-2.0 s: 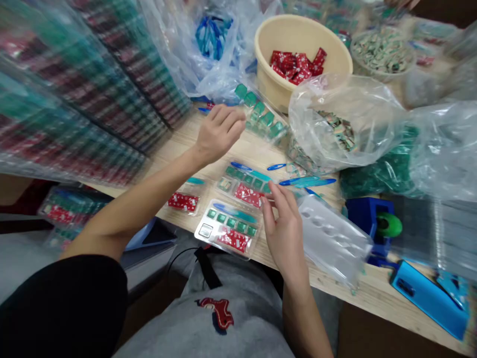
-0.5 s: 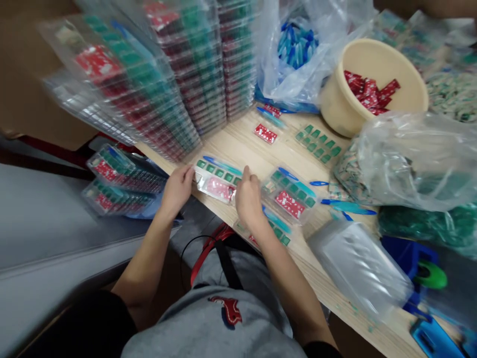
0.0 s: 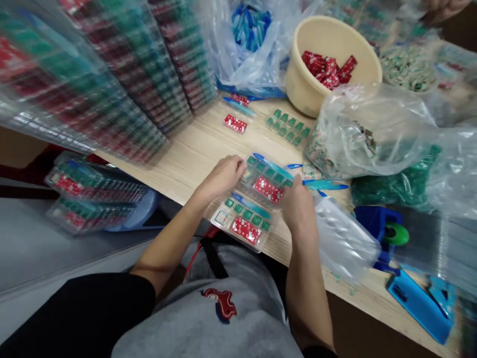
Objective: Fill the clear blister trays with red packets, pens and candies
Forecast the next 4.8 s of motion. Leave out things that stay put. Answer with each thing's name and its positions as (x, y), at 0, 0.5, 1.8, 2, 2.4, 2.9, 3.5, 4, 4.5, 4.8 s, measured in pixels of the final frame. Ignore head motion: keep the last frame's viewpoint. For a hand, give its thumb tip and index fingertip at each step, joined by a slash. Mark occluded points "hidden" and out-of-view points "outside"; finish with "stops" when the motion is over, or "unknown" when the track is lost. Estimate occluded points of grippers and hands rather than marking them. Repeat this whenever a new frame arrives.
filled blister tray: (267, 181) (265, 176) outside outside outside outside outside outside outside hidden
left hand: (244, 162)/(244, 164) (244, 158)/(248, 159) outside outside outside outside outside outside outside (314, 236)/(310, 208)
right hand: (288, 184)/(293, 172) (281, 179)/(294, 166) outside outside outside outside outside unknown

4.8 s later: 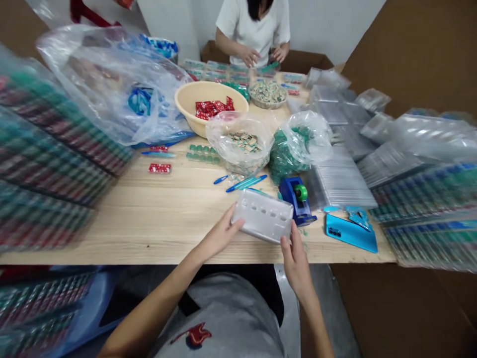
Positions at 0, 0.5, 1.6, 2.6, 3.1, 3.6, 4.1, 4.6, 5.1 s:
clear blister tray: hidden hidden hidden outside outside (62, 157) (164, 176) (183, 215) (198, 218)
left hand: (243, 220)/(238, 201) (217, 214)/(220, 211) (209, 170)/(206, 153) outside unknown
right hand: (284, 236)/(288, 221) (273, 230)/(284, 213) (244, 186)/(239, 173) (215, 230)/(213, 222) (218, 229)/(215, 221) (174, 215)/(167, 192) (127, 216)/(153, 168) (158, 241)/(168, 216) (184, 235)/(182, 221)

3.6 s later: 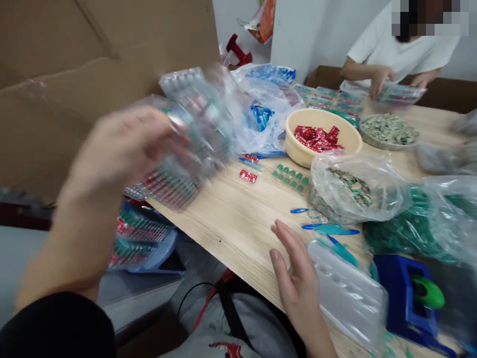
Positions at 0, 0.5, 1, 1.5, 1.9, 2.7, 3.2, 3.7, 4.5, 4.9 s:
clear blister tray: (220, 169) (288, 218) (258, 237) (264, 243) stops
clear blister tray: hidden hidden hidden (148, 113) (146, 115) (131, 92) (184, 284) (214, 304) hidden hidden
right hand: (274, 254)/(277, 229) (268, 259)/(281, 206) (233, 252)/(246, 232) (248, 254)/(250, 239) (249, 256)/(250, 240) (250, 256)/(251, 240) (254, 254)/(255, 238) (244, 283)/(232, 270) (225, 292)/(219, 286) (234, 275)/(229, 271)

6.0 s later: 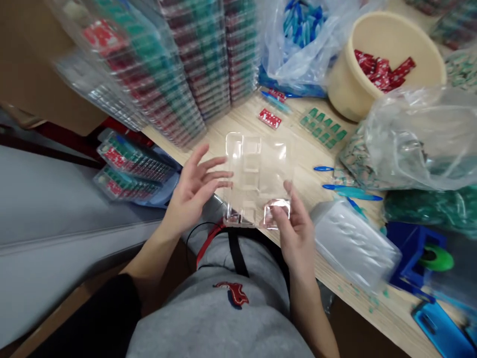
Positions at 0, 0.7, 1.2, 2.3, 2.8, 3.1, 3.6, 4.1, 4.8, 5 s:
clear blister tray: (258, 181) (248, 168) (237, 163) (230, 163) stops
red packet: hidden hidden hidden hidden hidden hidden (403, 37) (310, 191) (239, 152) (234, 159)
red packet: hidden hidden hidden hidden hidden hidden (397, 50) (341, 182) (277, 201) (278, 204)
left hand: (217, 183)/(223, 155) (241, 172)/(242, 162) (230, 155)/(239, 148) (355, 60)/(360, 58) unknown
right hand: (271, 206)/(281, 179) (249, 206)/(244, 188) (263, 216)/(256, 208) (277, 239)/(274, 232) (272, 239)/(271, 233) (274, 240)/(272, 233) (293, 244)/(287, 234) (350, 192)/(368, 176) (286, 208)/(277, 199) (285, 212)/(278, 204)

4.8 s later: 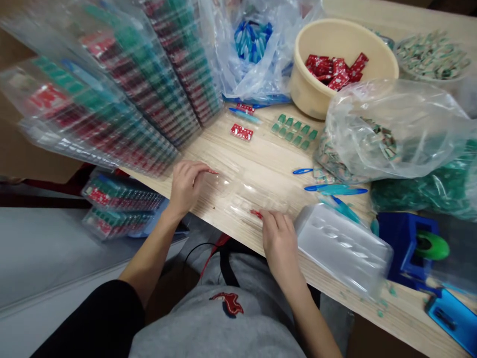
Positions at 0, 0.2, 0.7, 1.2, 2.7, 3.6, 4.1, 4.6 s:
red packet: (211, 172) (209, 179) (198, 189) (206, 187) (208, 195) (211, 190) stops
red packet: (257, 214) (258, 217) (256, 237) (249, 245) (254, 217) (257, 222) stops
left hand: (206, 172)/(212, 171) (204, 182)/(209, 181) (195, 196)/(200, 192) (248, 198)/(255, 193) (208, 208)/(209, 200) unknown
right hand: (265, 220)/(257, 212) (264, 225)/(258, 218) (259, 249)/(250, 241) (259, 253)/(250, 246) (253, 233)/(251, 218) (272, 256)/(261, 247) (267, 251)/(258, 248) (271, 257)/(261, 248)

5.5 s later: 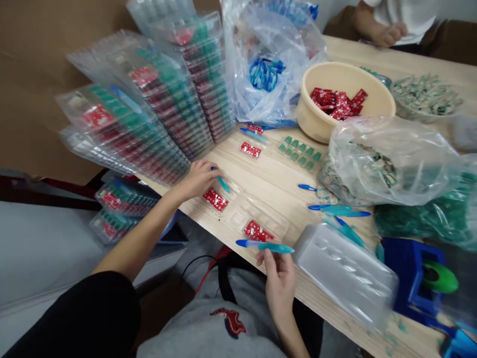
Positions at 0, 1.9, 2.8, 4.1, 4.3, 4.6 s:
blue and teal pen: (221, 181) (246, 184) stops
blue and teal pen: (265, 246) (279, 219) stops
bunch of small wrapped candies: hidden hidden (381, 156) (408, 189) (411, 186) (416, 178)
left hand: (216, 178)/(223, 180) (371, 164)/(369, 166) (379, 162)/(376, 172) (412, 177)/(408, 183) (413, 181)/(412, 183) (416, 166)/(406, 171)
right hand: (267, 247)/(265, 247) (274, 286)/(272, 275) (275, 284)/(270, 274) (418, 192)/(410, 196) (410, 180)/(409, 190) (428, 188)/(417, 189)

